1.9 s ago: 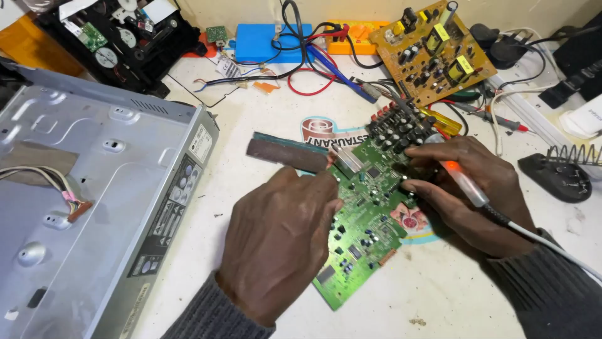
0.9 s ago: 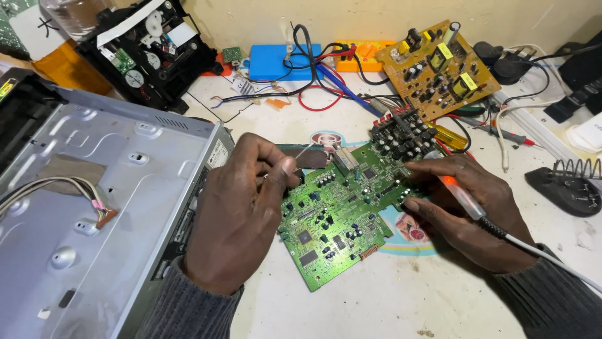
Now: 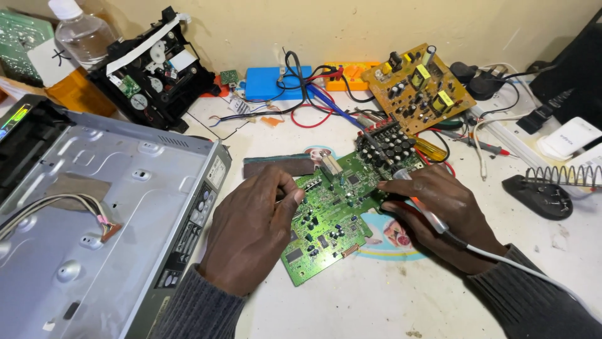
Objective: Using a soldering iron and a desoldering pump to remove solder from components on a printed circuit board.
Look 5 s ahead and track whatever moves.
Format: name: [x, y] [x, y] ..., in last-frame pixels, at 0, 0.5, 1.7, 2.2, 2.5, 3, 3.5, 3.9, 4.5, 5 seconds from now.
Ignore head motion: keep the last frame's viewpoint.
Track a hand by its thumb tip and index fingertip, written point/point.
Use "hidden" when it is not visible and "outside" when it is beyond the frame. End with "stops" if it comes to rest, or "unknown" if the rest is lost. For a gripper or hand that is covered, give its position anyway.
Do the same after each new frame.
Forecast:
green circuit board: [337, 198] [346, 188] [346, 188] [348, 186] [349, 190] [341, 196] stops
soldering iron: [408, 190] [433, 195] [517, 152] [467, 171] [430, 186] [470, 174] [452, 202] [448, 204] stops
piece of solder wire: [307, 186] hidden [336, 188] [330, 195] [323, 197] [348, 217] [347, 217] stops
left hand: [299, 191]/[289, 204] [338, 203]/[332, 208] [327, 199]/[316, 204] [325, 201]/[319, 209] [320, 200]/[313, 207] [341, 223]/[329, 231] [337, 220]/[326, 236] [335, 220]/[324, 236] [337, 221]/[326, 234] [332, 220]/[323, 233]
right hand: [393, 208]/[381, 189] [398, 220]/[402, 184] [508, 151]/[497, 125] [453, 177]/[443, 167] [409, 205]/[404, 175] [481, 178]/[456, 158] [461, 197]/[458, 199] [453, 188]/[459, 202] [449, 189]/[455, 200] [449, 191]/[453, 200]

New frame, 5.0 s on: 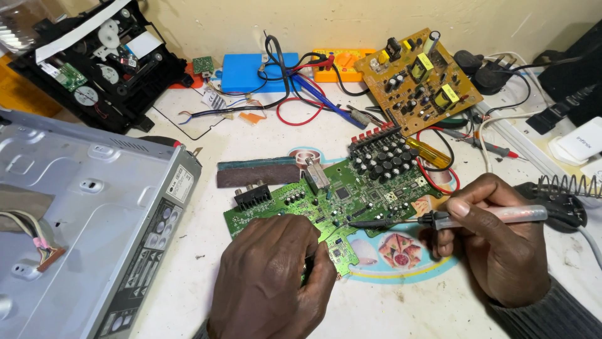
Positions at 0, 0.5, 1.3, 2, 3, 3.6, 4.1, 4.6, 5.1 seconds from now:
soldering iron: [450, 218] [450, 219] [448, 218] [448, 219] [454, 210] [460, 207] [430, 237] [425, 221] [421, 244]
piece of solder wire: [331, 234] [330, 235] [328, 235] [327, 236] [47, 152] [300, 244] [375, 271] [255, 257] [296, 270]
left hand: [316, 243]/[306, 260] [316, 243]/[308, 260] [313, 244]/[302, 258] [312, 244]/[301, 258] [34, 263]/[77, 271] [87, 249]/[117, 267] [356, 265]/[340, 278] [307, 261]/[280, 275] [285, 271]/[263, 281]
right hand: [455, 204]/[459, 214] [459, 202]/[462, 213] [456, 203]/[455, 213] [456, 203]/[458, 214] [469, 196]/[469, 213] [479, 191]/[477, 207] [400, 282]/[408, 229] [426, 240]/[405, 192] [441, 244]/[424, 237]

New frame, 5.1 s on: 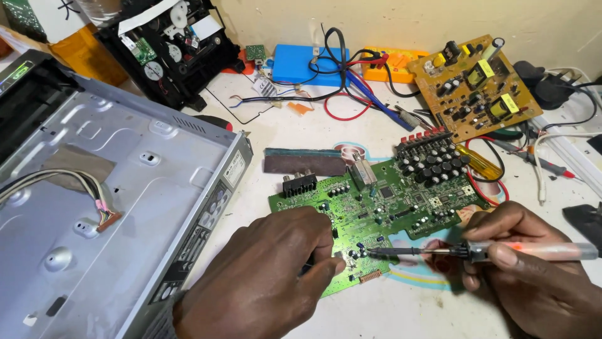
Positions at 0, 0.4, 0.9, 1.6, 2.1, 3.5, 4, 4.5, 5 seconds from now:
soldering iron: [478, 251] [473, 242] [489, 224] [451, 233] [448, 235] [440, 226] stops
piece of solder wire: [348, 261] [352, 259] [350, 251] [339, 259] [339, 258] [335, 255] stops
left hand: [337, 260]/[315, 267] [343, 258]/[319, 266] [339, 250]/[316, 257] [330, 251]/[307, 256] [329, 250]/[304, 261] [322, 247]/[298, 257] [328, 252]/[303, 262] [331, 254]/[305, 262] [326, 251]/[303, 260]
right hand: [503, 254]/[479, 245] [500, 232]/[469, 232] [508, 229]/[483, 214] [466, 226]/[450, 222] [460, 225]/[445, 222] [456, 218]/[432, 218] [453, 218]/[431, 220] [450, 215]/[430, 218] [455, 210]/[433, 213]

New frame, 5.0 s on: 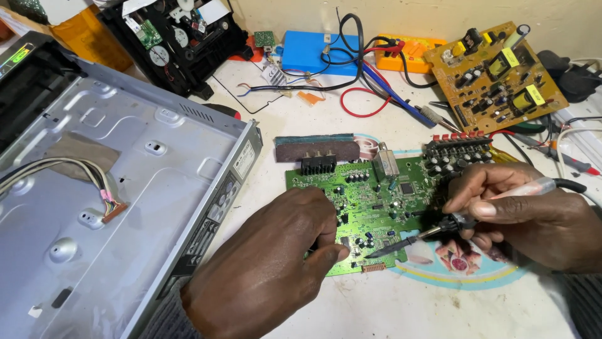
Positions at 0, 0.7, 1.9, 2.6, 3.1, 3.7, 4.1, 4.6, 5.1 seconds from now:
green circuit board: [382, 202] [382, 202] [382, 202] [391, 201] [397, 213] [402, 214] [411, 207] stops
soldering iron: [461, 220] [461, 224] [564, 240] [490, 168] [498, 159] [476, 217] [486, 219] [479, 218] [479, 218]
piece of solder wire: [354, 254] [355, 257] [360, 242] [332, 158] [330, 163] [326, 164] hidden hidden hidden
left hand: [345, 247]/[322, 255] [346, 248]/[323, 257] [347, 234]/[324, 247] [318, 164]/[307, 185] [318, 168]/[305, 185] [345, 180]/[349, 159] [344, 172]/[343, 150] [345, 175]/[337, 144] [343, 176]/[334, 145]
right hand: [480, 207]/[454, 209] [476, 212]/[453, 214] [595, 243]/[561, 223] [476, 170]/[483, 152] [490, 174]/[503, 147] [499, 190]/[475, 203] [511, 194]/[483, 206] [502, 196]/[484, 206] [501, 197]/[481, 206]

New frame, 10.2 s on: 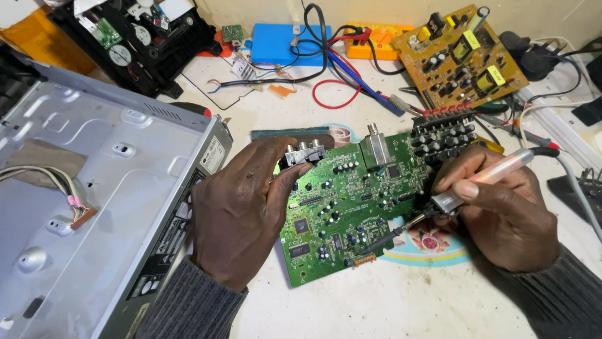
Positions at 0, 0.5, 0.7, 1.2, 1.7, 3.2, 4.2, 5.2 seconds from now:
green circuit board: [372, 192] [370, 192] [366, 191] [367, 185] [374, 168] [362, 167] stops
soldering iron: [446, 202] [449, 194] [469, 177] [436, 174] [449, 160] [446, 203] stops
piece of solder wire: hidden hidden hidden [338, 191] [351, 213] [337, 222] stops
left hand: [304, 164]/[296, 147] [300, 164]/[292, 146] [292, 170]/[285, 142] [325, 197]/[315, 225] [341, 213]/[339, 221] [324, 233]/[315, 242] stops
right hand: [465, 188]/[444, 189] [472, 172]/[455, 178] [495, 160]/[473, 163] [399, 212]/[406, 174] [437, 177]/[424, 141] [449, 197]/[441, 199] [446, 198]/[438, 197] [441, 206]/[441, 204]

